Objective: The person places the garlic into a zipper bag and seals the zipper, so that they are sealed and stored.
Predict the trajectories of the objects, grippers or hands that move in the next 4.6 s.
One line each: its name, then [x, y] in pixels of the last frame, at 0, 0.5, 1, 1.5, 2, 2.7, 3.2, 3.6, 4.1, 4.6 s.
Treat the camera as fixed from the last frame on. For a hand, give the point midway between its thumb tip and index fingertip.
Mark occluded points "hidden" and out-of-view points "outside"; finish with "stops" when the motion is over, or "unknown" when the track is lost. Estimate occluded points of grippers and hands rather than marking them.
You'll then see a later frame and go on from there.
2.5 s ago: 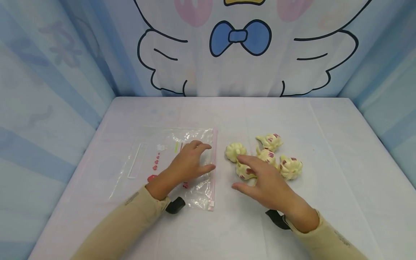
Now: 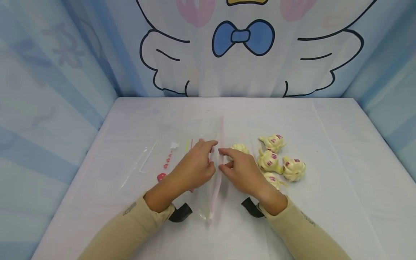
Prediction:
clear zipper bag with pink seal: [177, 162] [179, 160] [183, 154] [189, 145] [194, 134] [199, 129] [200, 128] [197, 133] [197, 142] [194, 148]
left hand: [216, 153] [214, 149] [208, 151] [201, 143] [192, 134] [185, 137] [181, 132] [192, 146] [199, 145] [201, 149]
right hand: [220, 158] [221, 156] [222, 153] [224, 149] [233, 143] [233, 144] [234, 142] [232, 144] [231, 144] [229, 146]

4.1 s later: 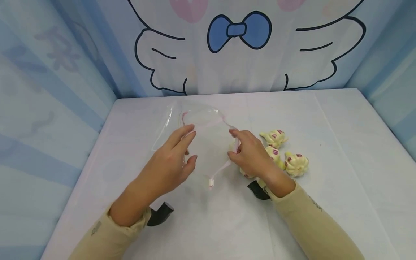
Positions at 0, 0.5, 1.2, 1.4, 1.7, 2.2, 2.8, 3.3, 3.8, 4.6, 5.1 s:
clear zipper bag with pink seal: [195, 142] [192, 147] [191, 147] [191, 147] [192, 148] [190, 148] [190, 148] [189, 149] [189, 148] stops
garlic bulb: [237, 149] [237, 149] [237, 149] [237, 149] [237, 149] [237, 149] [236, 151] [238, 146] [238, 137] [211, 150] [205, 154]
right hand: [230, 142] [228, 143] [262, 145] [267, 154] [265, 157] [245, 147] [239, 149] [247, 140] [256, 129] [223, 135] [216, 139]

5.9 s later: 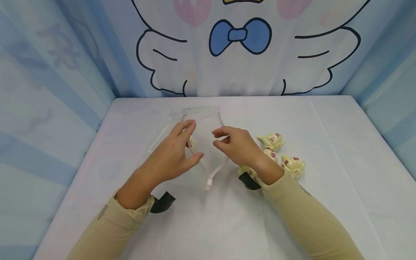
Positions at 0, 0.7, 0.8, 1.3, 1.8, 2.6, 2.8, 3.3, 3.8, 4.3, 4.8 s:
garlic bulb: [245, 170] [245, 170] [245, 170] [246, 169] [246, 167] [243, 162] [243, 159] [244, 151] [237, 154] [233, 150] [229, 151]
right hand: [214, 139] [235, 145] [239, 148] [248, 162] [247, 163] [245, 159] [244, 157] [241, 149] [234, 153] [237, 148] [240, 146]

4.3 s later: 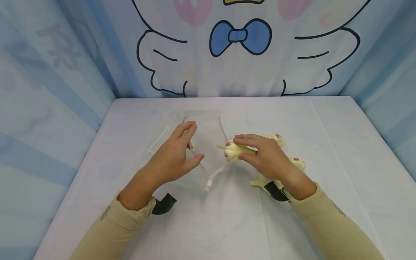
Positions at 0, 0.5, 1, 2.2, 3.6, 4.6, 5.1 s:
garlic bulb: [233, 150] [230, 151] [223, 150] [206, 156] [200, 155] stops
left hand: [200, 141] [200, 141] [200, 142] [207, 146] stops
right hand: [238, 148] [240, 147] [237, 150] [218, 153] [214, 159] [264, 173] [264, 178]

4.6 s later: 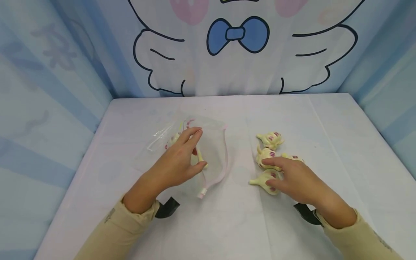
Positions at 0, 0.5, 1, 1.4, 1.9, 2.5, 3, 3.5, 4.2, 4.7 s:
garlic bulb: [268, 181] [266, 182] [265, 184] [264, 183] [261, 174] [259, 171] [250, 173] [232, 166] [216, 166] [212, 164]
right hand: [263, 171] [263, 177] [262, 179] [261, 179] [254, 172] [252, 169] [247, 168] [244, 165] [229, 166] [226, 166]

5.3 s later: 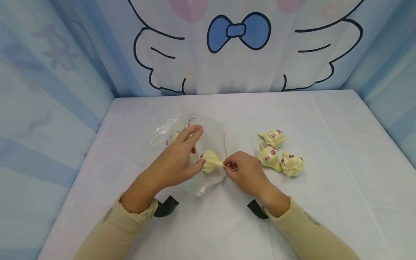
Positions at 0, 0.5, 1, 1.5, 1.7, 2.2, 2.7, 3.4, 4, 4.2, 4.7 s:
garlic bulb: [209, 162] [203, 162] [198, 160] [197, 161] [196, 161] hidden hidden hidden hidden hidden hidden
garlic bulb: [269, 157] [269, 157] [269, 157] [269, 157] [269, 157] [269, 157] [269, 157] [267, 157] [260, 158] [255, 158] [249, 158]
right hand: [226, 166] [220, 167] [212, 168] [205, 168] [203, 168] [198, 171] [208, 167] [267, 153] [263, 158] [258, 156] [254, 154]

